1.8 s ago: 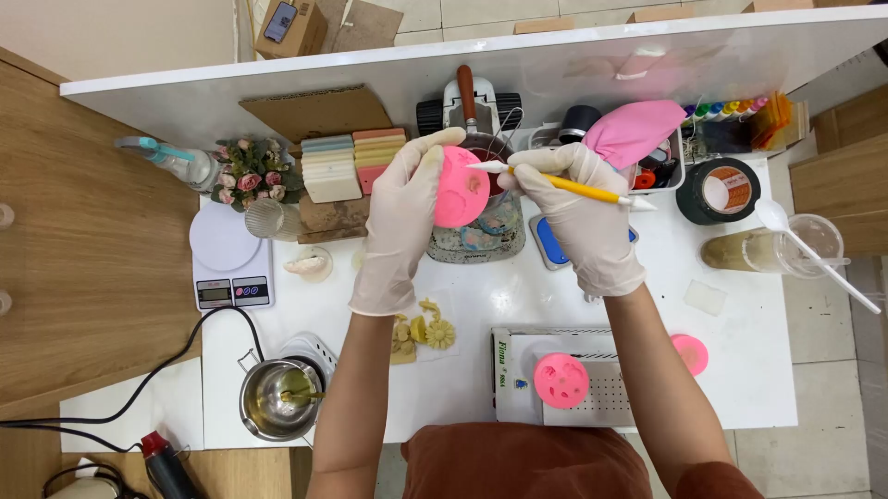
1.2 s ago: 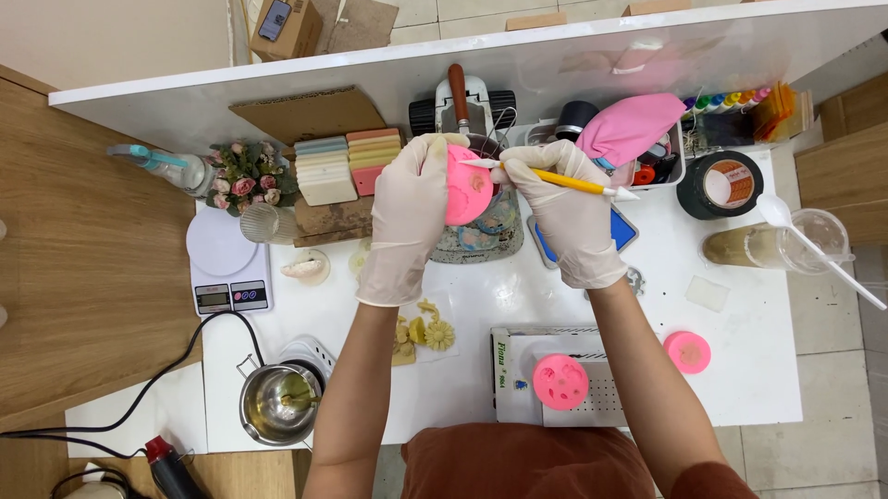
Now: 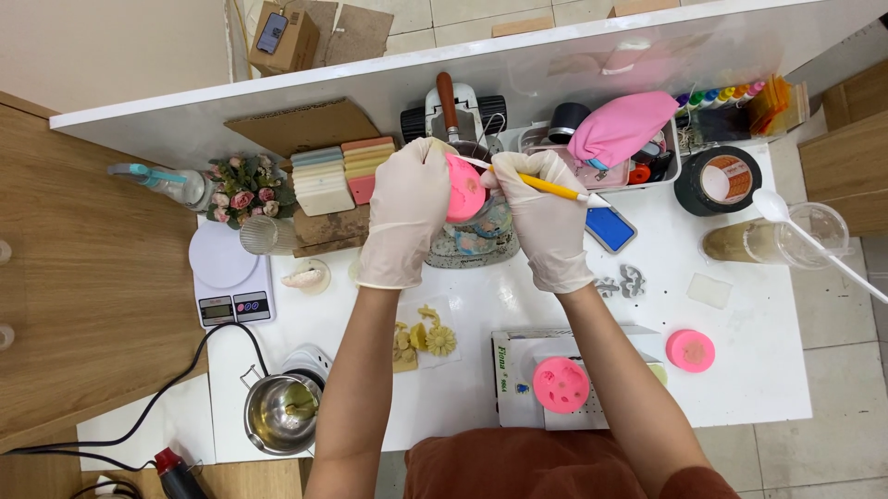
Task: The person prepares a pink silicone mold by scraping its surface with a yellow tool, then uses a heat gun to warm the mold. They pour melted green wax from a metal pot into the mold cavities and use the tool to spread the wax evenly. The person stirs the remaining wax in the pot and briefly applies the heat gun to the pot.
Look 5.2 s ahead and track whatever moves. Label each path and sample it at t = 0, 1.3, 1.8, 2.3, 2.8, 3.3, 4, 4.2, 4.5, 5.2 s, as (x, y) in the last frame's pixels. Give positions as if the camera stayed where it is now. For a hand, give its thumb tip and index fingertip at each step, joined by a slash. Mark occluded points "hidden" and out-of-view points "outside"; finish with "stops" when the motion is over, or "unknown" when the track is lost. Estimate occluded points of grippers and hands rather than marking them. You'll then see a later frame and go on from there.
large round pink silicone mold: (458, 187) (457, 195) (460, 195) (463, 196) (461, 195) (460, 196) (458, 198) (460, 199) (462, 195) (524, 317)
yellow sculpting tool with white tips: (538, 184) (525, 222) (526, 225) (517, 225) (523, 228) (520, 227) (526, 229) (538, 225) (545, 231) (661, 400)
left hand: (434, 149)/(450, 158) (449, 151)/(447, 156) (451, 148)/(448, 157) (457, 150)/(452, 157) (455, 150)/(450, 160) (453, 151)/(448, 160) (446, 154)/(446, 155) (448, 156)/(447, 158) (450, 156)/(448, 154) (504, 270)/(510, 249)
right hand: (501, 162)/(502, 167) (493, 191)/(502, 185) (488, 193)/(502, 192) (483, 197)/(496, 199) (488, 196)/(497, 196) (488, 197)/(498, 195) (493, 196)/(508, 198) (504, 191)/(520, 195) (509, 196)/(522, 176) (553, 318)/(551, 301)

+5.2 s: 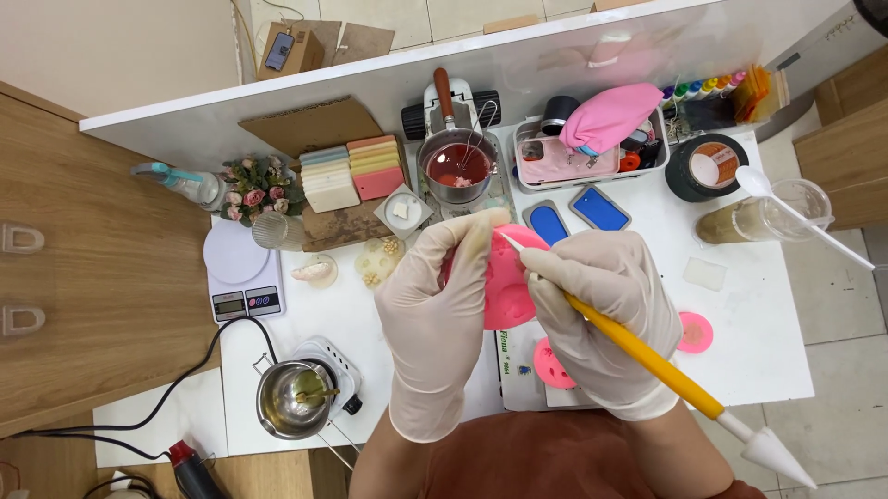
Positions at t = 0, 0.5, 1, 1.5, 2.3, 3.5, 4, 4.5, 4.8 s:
large round pink silicone mold: (505, 277) (558, 367) (527, 339) (546, 396) (551, 391) (453, 289) (439, 204) (448, 182) (444, 178)
yellow sculpting tool with white tips: (631, 344) (722, 459) (848, 486) (683, 439) (665, 387) (561, 319) (509, 237) (515, 203) (506, 210)
left hand: (484, 234)/(491, 216) (540, 315)/(547, 289) (492, 326)/(499, 283) (512, 363)/(519, 344) (507, 349)/(528, 339) (425, 261)/(436, 269) (448, 194)/(445, 202) (457, 162)/(451, 180) (430, 159)/(436, 177)
right hand: (532, 277)/(527, 257) (604, 357)/(597, 344) (720, 397)/(748, 393) (587, 391)/(624, 384) (580, 353)/(603, 352) (497, 294)/(538, 268) (462, 215)/(500, 191) (474, 178)/(506, 161) (467, 192)/(493, 168)

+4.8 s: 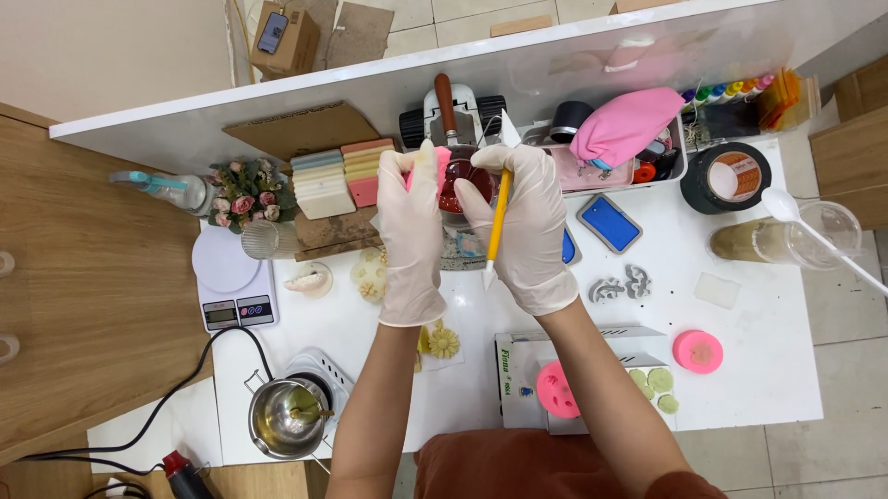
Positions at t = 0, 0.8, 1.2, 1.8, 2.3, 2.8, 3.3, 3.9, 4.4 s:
large round pink silicone mold: (437, 169) (448, 218) (491, 254) (510, 264) (492, 218) (481, 197) (448, 152) (435, 182) (465, 206)
yellow sculpting tool with white tips: (499, 205) (597, 264) (596, 336) (622, 349) (593, 293) (582, 239) (543, 225) (570, 238) (600, 244)
left hand: (422, 149)/(429, 169) (423, 166)/(443, 173) (473, 195)/(496, 213) (496, 210)/(507, 235) (480, 171)/(492, 194) (471, 157)/(471, 187) (439, 121)/(431, 156) (419, 122)/(446, 130) (454, 140)/(481, 155)
right hand: (460, 185)/(486, 162) (523, 221)/(527, 211) (532, 261)/(545, 258) (558, 274)/(575, 281) (532, 237)/(547, 242) (521, 201)/(528, 205) (498, 200)/(502, 183) (519, 209)/(525, 198) (526, 207)/(536, 192)

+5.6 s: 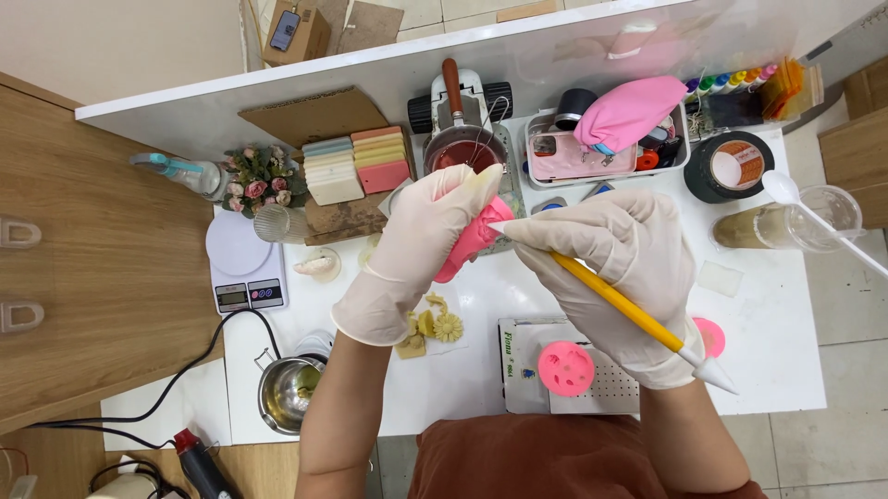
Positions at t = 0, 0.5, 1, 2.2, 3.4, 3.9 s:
large round pink silicone mold: (475, 238) (476, 280) (490, 345) (515, 457) outside outside
yellow sculpting tool with white tips: (606, 294) (651, 351) (704, 480) (690, 451) outside outside
left hand: (489, 172)/(476, 214) (517, 218)/(504, 259) (547, 293)/(527, 329) (576, 441)/(573, 450) outside outside/(595, 466)
right hand: (511, 243)/(510, 232) (538, 295)/(537, 278) (562, 411)/(571, 408) outside/(597, 498) outside outside

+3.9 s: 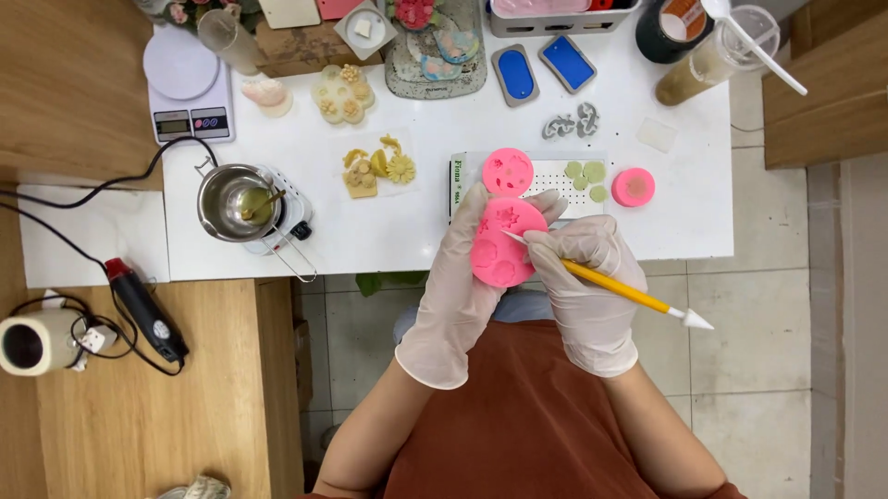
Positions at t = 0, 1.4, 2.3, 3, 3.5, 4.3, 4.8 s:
large round pink silicone mold: (506, 241) (471, 272) (522, 191) (501, 191) (485, 190) stops
yellow sculpting tool with white tips: (605, 281) (518, 185) (667, 177) (558, 202) (459, 121) (504, 100) (508, 119)
pink silicone mold with small deep cavities: (508, 172) (500, 176) (606, 151) (519, 189) (449, 123) stops
left hand: (468, 185)/(520, 179) (451, 270)/(455, 260) (523, 185)/(506, 163) (497, 203)/(489, 165) (446, 325)/(367, 306) (577, 282)/(530, 293) (392, 355)/(395, 365)
right hand: (529, 245)/(545, 251) (497, 207)/(512, 157) (579, 210)/(656, 139) (511, 245)/(541, 171) (459, 134)/(450, 104) (503, 101)/(515, 82) (519, 116)/(522, 101)

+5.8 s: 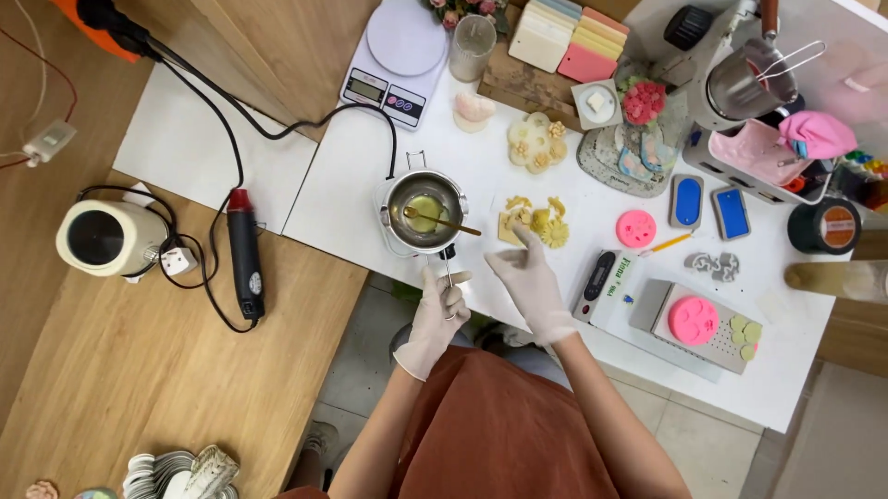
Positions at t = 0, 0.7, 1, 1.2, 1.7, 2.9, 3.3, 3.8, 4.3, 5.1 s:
small steel melting pot with wire handle: (425, 212) (420, 209) (421, 207) (418, 208) (418, 213) (413, 213) (411, 213) (404, 215) (406, 213) (417, 205)
small gold stirring spoon: (450, 223) (426, 202) (430, 212) (434, 226) (433, 223) (447, 216) (451, 215) (447, 225) (457, 207) (457, 207)
left hand: (427, 267)/(469, 280) (425, 260)/(462, 276) (424, 262)/(457, 278) (424, 264)/(457, 281) (424, 267)/(457, 284) (418, 266)/(447, 280) (414, 269)/(442, 281) (407, 270)/(430, 278) (399, 272)/(415, 278) (311, 281)/(287, 285)
right hand: (490, 259)/(516, 229) (434, 185)/(428, 185) (460, 202)/(460, 203) (460, 218)/(459, 223) (447, 225)/(446, 225) (451, 212)/(447, 217) (457, 214)/(454, 218) (451, 225)/(444, 224) (602, 292)/(603, 277) (650, 321)/(665, 307)

